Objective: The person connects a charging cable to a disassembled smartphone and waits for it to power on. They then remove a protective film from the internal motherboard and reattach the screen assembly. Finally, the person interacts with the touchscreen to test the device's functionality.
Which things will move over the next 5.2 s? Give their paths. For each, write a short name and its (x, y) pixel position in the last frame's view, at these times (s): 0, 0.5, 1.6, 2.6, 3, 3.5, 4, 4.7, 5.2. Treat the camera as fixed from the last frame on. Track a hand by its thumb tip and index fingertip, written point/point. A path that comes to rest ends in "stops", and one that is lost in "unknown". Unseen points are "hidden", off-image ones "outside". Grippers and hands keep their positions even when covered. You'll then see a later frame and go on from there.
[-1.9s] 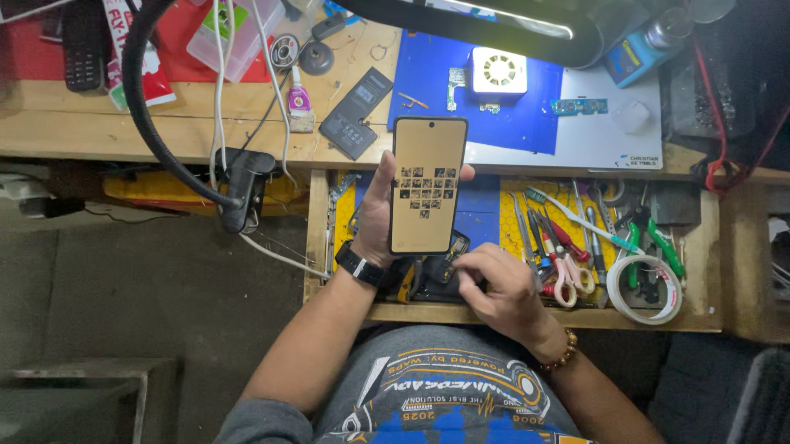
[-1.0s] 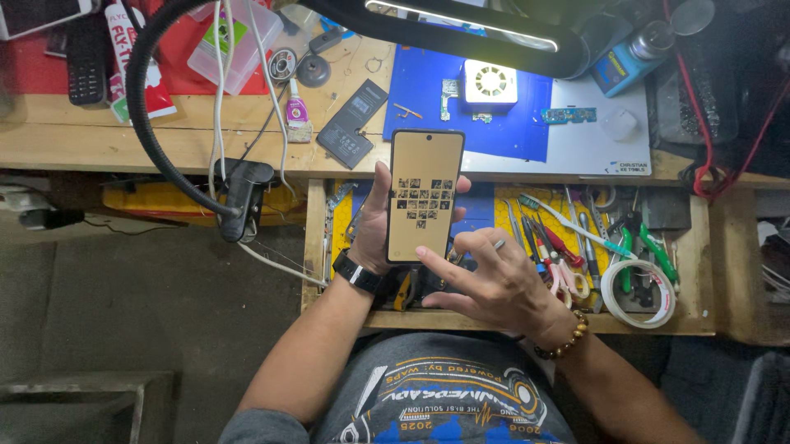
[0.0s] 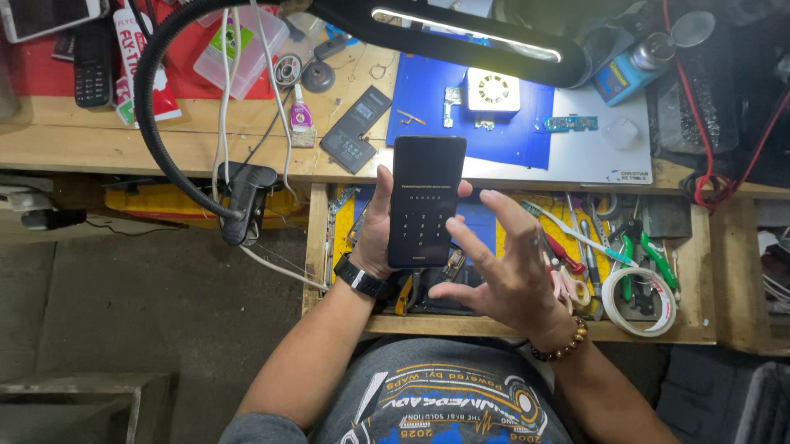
right hand: (429, 291)/(452, 222) (416, 310)/(418, 263) (420, 307)/(427, 261) (386, 288)/(407, 211) (392, 283)/(418, 211) (403, 277)/(432, 210) (410, 272)/(445, 207) (409, 273)/(435, 217) (403, 274)/(422, 218)

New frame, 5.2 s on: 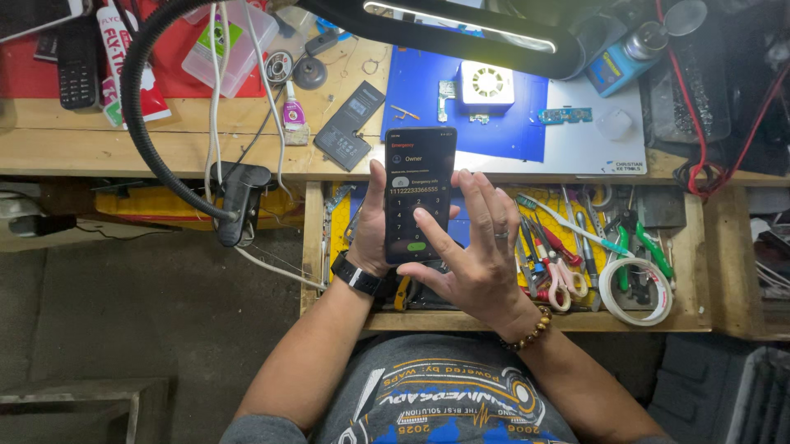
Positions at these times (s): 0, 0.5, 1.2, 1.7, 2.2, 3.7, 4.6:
right hand: (400, 270)/(418, 212) (387, 275)/(403, 216) (391, 281)/(401, 228) (393, 280)/(403, 228) (407, 275)/(419, 224) (422, 276)/(436, 231) (396, 285)/(406, 236)

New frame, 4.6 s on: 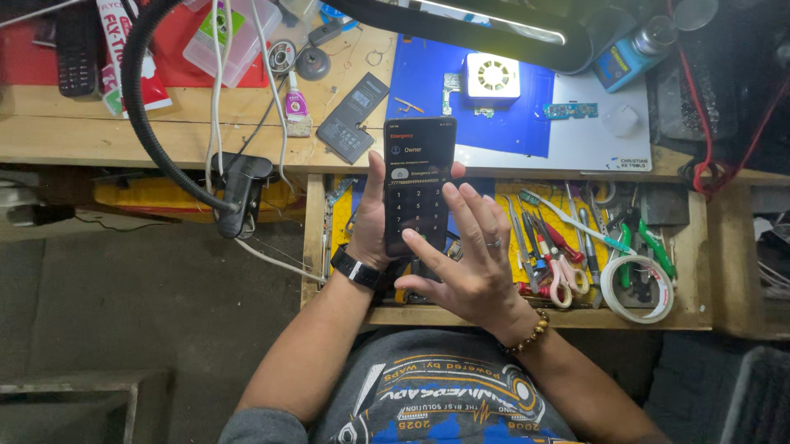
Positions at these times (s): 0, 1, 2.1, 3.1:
right hand: (397, 282)/(408, 232) (414, 256)/(438, 199) (421, 248)/(452, 179) (432, 297)/(444, 254)

